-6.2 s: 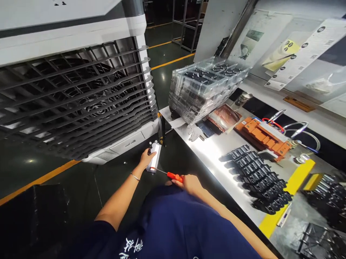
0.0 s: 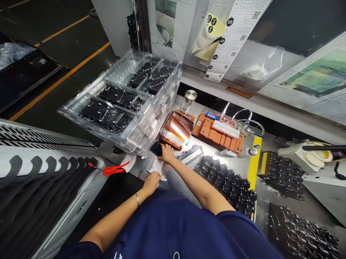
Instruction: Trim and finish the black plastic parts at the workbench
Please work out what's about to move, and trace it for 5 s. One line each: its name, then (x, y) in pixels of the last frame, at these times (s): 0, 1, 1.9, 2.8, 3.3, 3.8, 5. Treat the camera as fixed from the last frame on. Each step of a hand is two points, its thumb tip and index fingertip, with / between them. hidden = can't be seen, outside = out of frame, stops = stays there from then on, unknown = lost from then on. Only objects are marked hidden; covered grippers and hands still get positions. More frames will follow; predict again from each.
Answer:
glossy black plastic part: (190, 155) (189, 155) (189, 164) stops
white work glove: (156, 168) (152, 162) (159, 167) stops
black smartphone: (158, 149) (165, 154) stops
left hand: (157, 178)/(162, 178) (165, 168)/(168, 163) (187, 172)/(185, 164) (218, 136)/(217, 126) (243, 149)/(245, 145) (220, 131)/(217, 122) (198, 148)/(192, 145)
right hand: (159, 158)/(161, 145) (183, 158)/(184, 153) (241, 196)/(241, 197) (258, 138)/(256, 138) (256, 136)/(256, 137) (252, 135)/(254, 139) (216, 157)/(209, 155)

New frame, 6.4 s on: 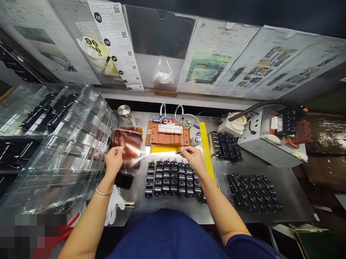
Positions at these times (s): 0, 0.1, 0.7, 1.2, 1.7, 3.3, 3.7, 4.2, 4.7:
amber film strip: (165, 149) (172, 147) (171, 136) (171, 131) (171, 130) hidden hidden hidden hidden
clear backing film: (131, 149) (121, 151) hidden hidden hidden hidden hidden hidden hidden
glossy black plastic part: hidden hidden hidden hidden hidden (171, 132) (171, 133) (171, 132) (170, 141)
left hand: (124, 148)/(125, 150) (113, 148)/(114, 148) (161, 128)/(162, 135) (161, 130)/(158, 132) (160, 130)/(158, 132) (166, 137)/(168, 135) (167, 137)/(168, 135) (166, 137)/(166, 134) (163, 142)/(156, 137)
right hand: (179, 150)/(179, 153) (183, 148)/(181, 150) (182, 134)/(183, 135) (182, 133)/(184, 134) (182, 133)/(184, 135) (184, 137)/(183, 134) (198, 128)/(198, 128) (196, 126)/(195, 124) (181, 144)/(183, 136)

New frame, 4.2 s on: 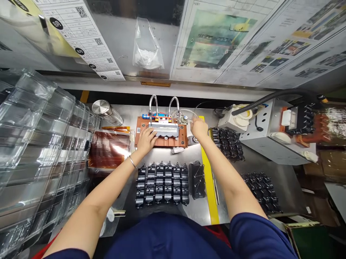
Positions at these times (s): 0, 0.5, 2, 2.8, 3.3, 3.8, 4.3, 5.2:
glossy black plastic part: (164, 130) (162, 142) (164, 258) outside (159, 228) hidden outside outside
left hand: (157, 137)/(158, 133) (153, 144)/(146, 138) outside/(153, 242) outside (162, 241)/(161, 216) unknown
right hand: (192, 123)/(192, 119) (175, 145)/(178, 134) outside/(164, 228) outside/(183, 249) (164, 248)/(158, 212) (149, 218)/(149, 199) (128, 216)/(129, 202) outside

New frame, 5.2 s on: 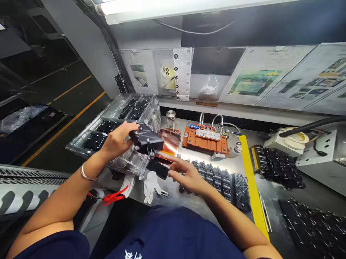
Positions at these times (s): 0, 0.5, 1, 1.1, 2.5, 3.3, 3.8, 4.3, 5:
glossy black plastic part: (146, 139) (116, 103) hidden hidden hidden hidden hidden hidden hidden
bunch of black plastic parts: hidden hidden hidden hidden (187, 169) (204, 170) (205, 174) (190, 169) (194, 173)
bunch of black plastic parts: hidden hidden hidden hidden (230, 184) (250, 189) (255, 193) (257, 191) (230, 193)
left hand: (136, 136)/(137, 128) (116, 105)/(107, 107) (163, 151)/(162, 139) (179, 176)/(177, 165) (193, 178)/(186, 171) (211, 189)/(200, 176) (215, 193)/(203, 180) (195, 179)/(188, 172) (192, 179)/(190, 170)
right hand: (170, 176)/(164, 166) (226, 185)/(224, 181) (233, 198)/(250, 198) (235, 197)/(245, 195) (222, 187)/(229, 183) (244, 207)/(253, 195) (250, 214)/(260, 200) (248, 197)/(256, 190) (222, 175)/(226, 170)

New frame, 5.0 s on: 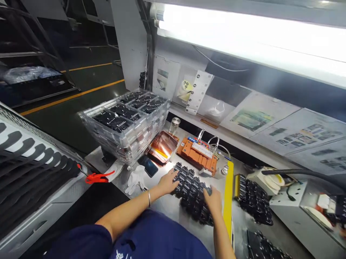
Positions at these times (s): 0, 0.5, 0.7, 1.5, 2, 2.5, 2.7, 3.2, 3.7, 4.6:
clear tray of black parts: (127, 110) (127, 110) (127, 111) (125, 110) (130, 108) (127, 111) (127, 109) (123, 104) (114, 122) outside
left hand: (178, 181)/(178, 172) (126, 147)/(115, 139) (115, 145)/(121, 148) (117, 143)/(120, 147) (116, 138)/(118, 146) (118, 140)/(118, 147) (118, 141)/(118, 147) (120, 141)/(120, 147) (79, 156)/(82, 153) unknown
right hand: (204, 188)/(209, 185) (115, 137)/(116, 132) (118, 136)/(118, 132) (120, 123)/(121, 119) (146, 169)/(152, 160) (138, 157)/(140, 154) (115, 142)/(117, 131) (106, 102)/(107, 100) (74, 196)/(72, 171) outside

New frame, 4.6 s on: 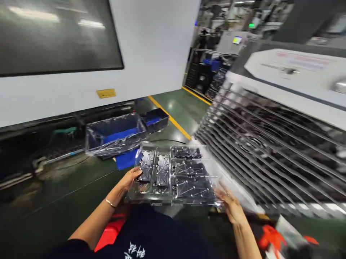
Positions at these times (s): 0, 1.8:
clear tray of black parts: (174, 175) (129, 124)
left hand: (144, 171)/(143, 169) (131, 132)/(131, 133)
right hand: (219, 194)/(218, 183) (132, 140)/(133, 138)

